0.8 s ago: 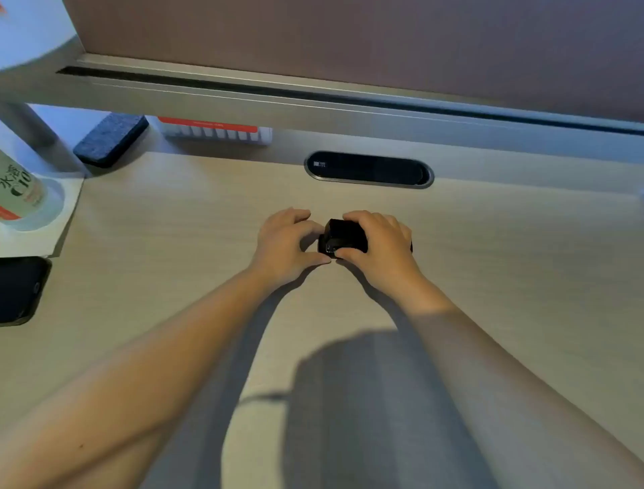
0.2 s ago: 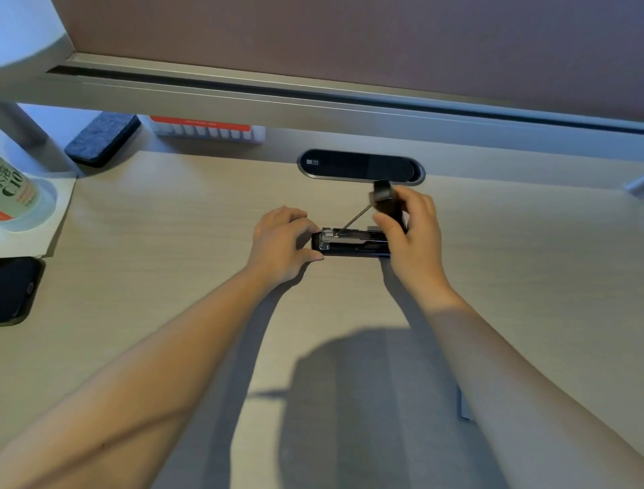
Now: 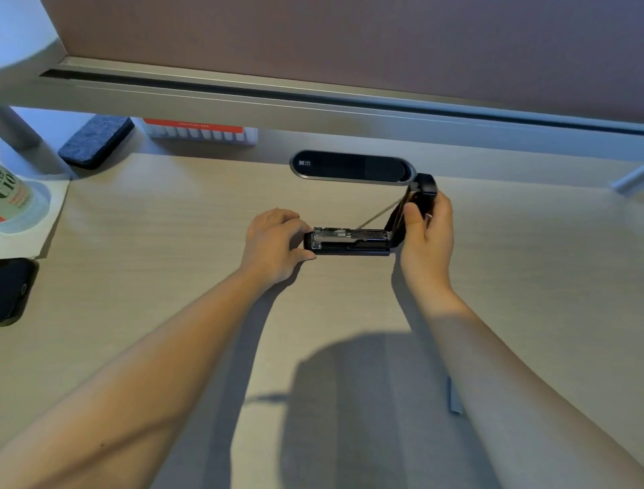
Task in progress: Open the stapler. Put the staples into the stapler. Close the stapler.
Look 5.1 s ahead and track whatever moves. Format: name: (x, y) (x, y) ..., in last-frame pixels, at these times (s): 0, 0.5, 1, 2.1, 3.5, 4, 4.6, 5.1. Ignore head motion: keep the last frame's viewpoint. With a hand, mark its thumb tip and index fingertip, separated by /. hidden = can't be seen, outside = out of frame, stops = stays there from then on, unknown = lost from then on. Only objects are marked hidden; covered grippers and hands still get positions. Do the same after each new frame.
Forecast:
black stapler: (362, 238) (375, 240) (398, 285) (378, 463) (385, 452) (366, 457) (384, 472) (357, 451)
silver strip of staples: (455, 397) (455, 397) (455, 397) outside outside outside outside hidden
left hand: (315, 250)/(308, 227) (314, 254)/(308, 232) (336, 303)/(325, 274) (329, 483)/(324, 435) (322, 464)/(319, 419) (286, 457)/(284, 413) (314, 462)/(308, 417) (316, 457)/(314, 412)
right hand: (411, 203)/(416, 185) (441, 224)/(428, 231) (424, 390)/(459, 350) outside/(362, 461) outside/(382, 448) (438, 483)/(465, 436) (424, 481)/(438, 458) (364, 477)/(353, 436)

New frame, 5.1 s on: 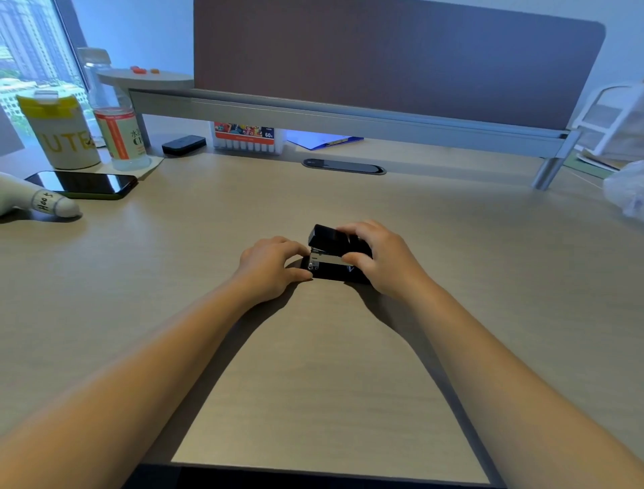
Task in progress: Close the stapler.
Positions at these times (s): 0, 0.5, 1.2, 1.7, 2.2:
black stapler: (340, 254) (351, 257) (349, 258) (346, 228) (343, 189)
left hand: (311, 268)/(310, 249) (332, 229)/(315, 240) (325, 276)/(304, 251) (318, 236)/(311, 224) (323, 195)/(312, 187)
right hand: (343, 246)/(335, 220) (361, 275)/(378, 235) (373, 277)/(383, 262) (368, 241)/(378, 237) (359, 199)/(369, 198)

